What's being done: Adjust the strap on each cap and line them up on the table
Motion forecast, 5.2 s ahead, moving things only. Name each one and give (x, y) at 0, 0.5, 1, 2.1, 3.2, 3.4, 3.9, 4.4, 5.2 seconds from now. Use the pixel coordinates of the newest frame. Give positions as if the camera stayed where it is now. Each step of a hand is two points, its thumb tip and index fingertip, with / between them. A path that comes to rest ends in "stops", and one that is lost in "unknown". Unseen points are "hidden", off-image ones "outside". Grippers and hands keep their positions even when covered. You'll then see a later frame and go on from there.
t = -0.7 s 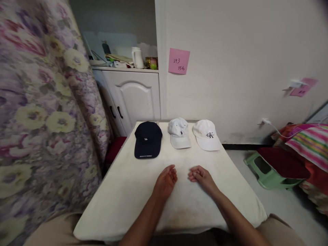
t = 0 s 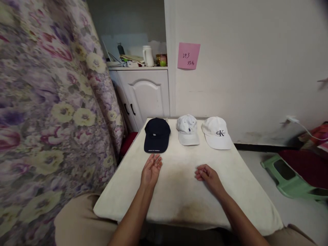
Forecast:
navy baseball cap: (157, 135) (157, 135) (156, 132) (197, 151) (208, 165) (206, 161) (199, 178) (200, 208) (204, 210)
left hand: (155, 159)/(154, 155) (155, 157)/(154, 152) (150, 144)/(150, 141) (192, 175)/(191, 161) (184, 153)/(191, 156) (187, 151)/(190, 149) (181, 163)/(181, 155) (183, 194)/(185, 184) (185, 185)/(184, 186)
right hand: (198, 170)/(198, 170) (197, 171)/(197, 171) (197, 172)/(196, 171) (226, 158)/(216, 151) (235, 164)/(227, 157) (232, 166)/(225, 161) (230, 184)/(220, 176) (236, 206)/(231, 202) (239, 215)/(229, 207)

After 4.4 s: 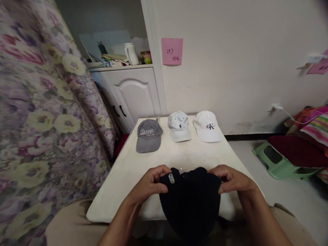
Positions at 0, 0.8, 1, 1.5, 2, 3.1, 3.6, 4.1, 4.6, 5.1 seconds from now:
navy baseball cap: (190, 202) (194, 205) (192, 206) (195, 204) (202, 201) (205, 207) (204, 208) stops
left hand: (169, 191)/(172, 181) (170, 182)/(170, 184) (171, 182)/(171, 185) (175, 183)/(177, 187) (184, 181)/(184, 185) (183, 190)/(185, 190) (185, 189)/(183, 190) (182, 187)/(182, 187) (183, 189)/(182, 187) (187, 189)/(184, 188)
right hand: (220, 196)/(216, 192) (220, 204)/(212, 197) (217, 192)/(211, 186) (219, 169)/(215, 169) (215, 165)/(209, 169) (211, 181)/(207, 185) (199, 184)/(201, 193) (195, 186)/(197, 193) (194, 188)/(193, 194) (193, 188)/(195, 194)

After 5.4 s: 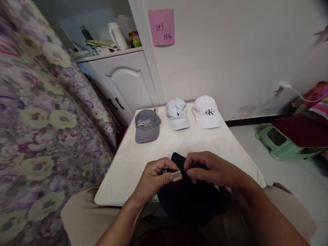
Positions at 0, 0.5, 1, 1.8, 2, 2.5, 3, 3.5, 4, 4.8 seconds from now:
left hand: (177, 174)/(176, 174) (179, 175)/(176, 175) (180, 174)/(175, 175) (181, 184)/(176, 186) (179, 183)/(175, 189) (177, 171)/(170, 177) (180, 174)/(171, 179) (181, 177)/(172, 180) (180, 176)/(172, 179) (179, 178)/(175, 180)
right hand: (187, 175)/(188, 176) (186, 175)/(187, 176) (185, 173)/(185, 177) (186, 176)/(188, 180) (186, 176)/(188, 179) (189, 167)/(189, 170) (187, 171)/(189, 173) (188, 173)/(189, 174) (188, 171)/(188, 173) (186, 172)/(185, 171)

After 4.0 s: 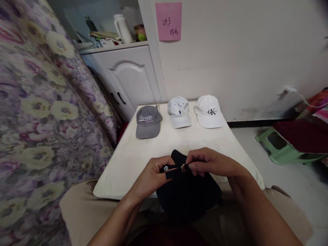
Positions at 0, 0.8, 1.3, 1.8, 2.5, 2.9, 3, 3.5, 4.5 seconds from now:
left hand: (181, 173)/(172, 175) (179, 175)/(175, 176) (177, 177)/(175, 177) (179, 180)/(177, 176) (176, 163)/(170, 176) (180, 167)/(172, 177) (180, 165)/(173, 172) (176, 170)/(176, 159) (177, 168)/(179, 156)
right hand: (189, 168)/(188, 170) (186, 170)/(186, 169) (182, 174)/(181, 171) (182, 171)/(183, 170) (187, 166)/(183, 162) (182, 170)/(181, 168) (179, 171)/(181, 173) (187, 169)/(189, 169) (184, 168)/(181, 165)

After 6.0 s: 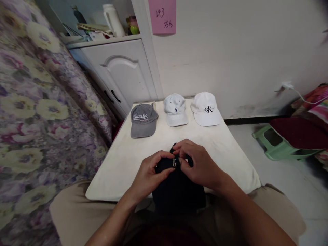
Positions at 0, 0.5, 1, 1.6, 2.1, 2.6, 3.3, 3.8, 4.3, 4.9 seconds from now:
navy baseball cap: (179, 184) (177, 186) (178, 186) (178, 185) (180, 187) (181, 184) (189, 187) (190, 189) (188, 188) (187, 188)
left hand: (173, 167)/(173, 159) (174, 168)/(174, 160) (175, 171)/(175, 162) (172, 169)/(171, 159) (175, 172)/(179, 160) (172, 167)/(170, 153) (177, 170)/(177, 159) (180, 170)/(180, 158) (172, 165)/(171, 169) (150, 158)/(155, 150)
right hand: (182, 161)/(183, 163) (180, 163)/(182, 167) (177, 164)/(179, 166) (174, 165)/(178, 166) (177, 165)/(180, 166) (181, 165)/(181, 166) (182, 167)/(185, 167) (179, 169)/(180, 169) (196, 160)/(189, 163) (214, 148)/(202, 147)

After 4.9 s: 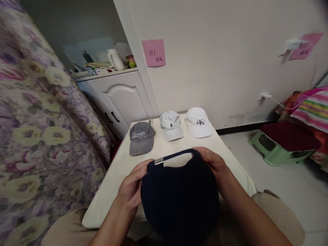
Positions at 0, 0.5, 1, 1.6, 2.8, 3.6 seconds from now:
navy baseball cap: (180, 195) (178, 184) (173, 175) (170, 174) (172, 177) (176, 174)
left hand: (148, 170)/(152, 163) (144, 163)/(154, 164) (150, 155)/(155, 153) (154, 154)/(159, 151) (158, 167)/(163, 163) (157, 164)/(164, 161)
right hand: (200, 157)/(192, 158) (190, 147)/(187, 149) (191, 149)/(187, 152) (187, 149)/(182, 151) (201, 190)/(204, 192) (193, 203)/(195, 197)

